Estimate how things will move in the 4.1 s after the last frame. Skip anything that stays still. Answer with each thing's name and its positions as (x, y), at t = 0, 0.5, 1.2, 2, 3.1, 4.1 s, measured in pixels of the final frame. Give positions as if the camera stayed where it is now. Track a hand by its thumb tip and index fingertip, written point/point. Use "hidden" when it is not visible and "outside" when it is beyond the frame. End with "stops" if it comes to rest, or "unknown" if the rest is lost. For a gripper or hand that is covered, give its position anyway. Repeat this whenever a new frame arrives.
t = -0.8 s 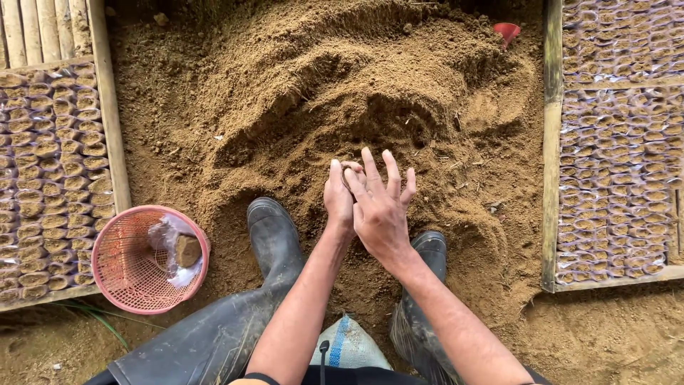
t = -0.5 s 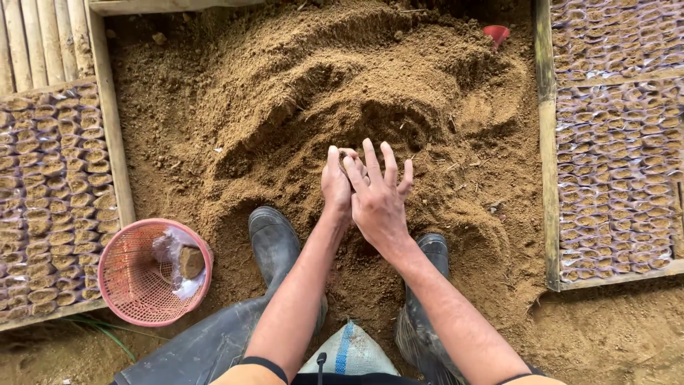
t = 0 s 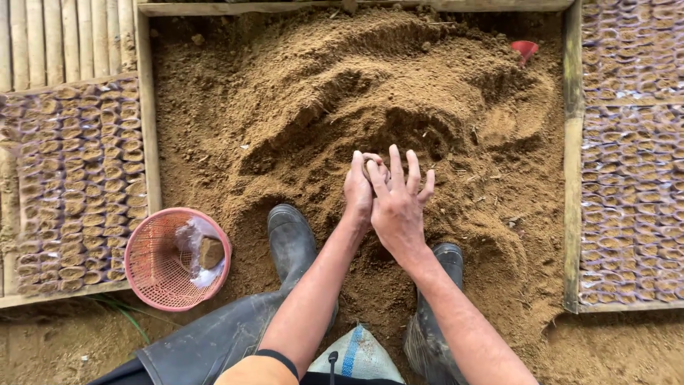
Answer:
left hand: (354, 153)/(380, 161) (352, 157)/(372, 167) (360, 158)/(378, 170) (352, 157)/(376, 168) (356, 159)/(377, 184) (357, 162)/(378, 186)

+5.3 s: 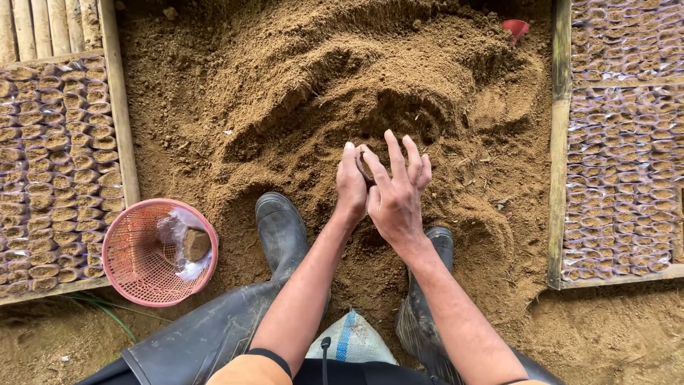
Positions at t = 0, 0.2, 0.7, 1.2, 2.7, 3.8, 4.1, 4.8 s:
small soil-filled plastic seedling bag: (364, 167) (365, 167) (365, 168) (365, 166) (362, 161) (478, 174) (590, 224) outside
left hand: (348, 143)/(375, 165) (348, 143)/(372, 164) (349, 142)/(370, 163) (349, 142)/(371, 164) (346, 141)/(375, 159) (413, 171)/(397, 159) (406, 222)/(379, 185) (402, 206)/(429, 173)
right hand: (387, 183)/(366, 154) (387, 181)/(365, 154) (387, 182)/(364, 152) (385, 180)/(364, 153) (381, 179)/(360, 156) (465, 203)/(466, 171) (584, 247)/(582, 207) outside

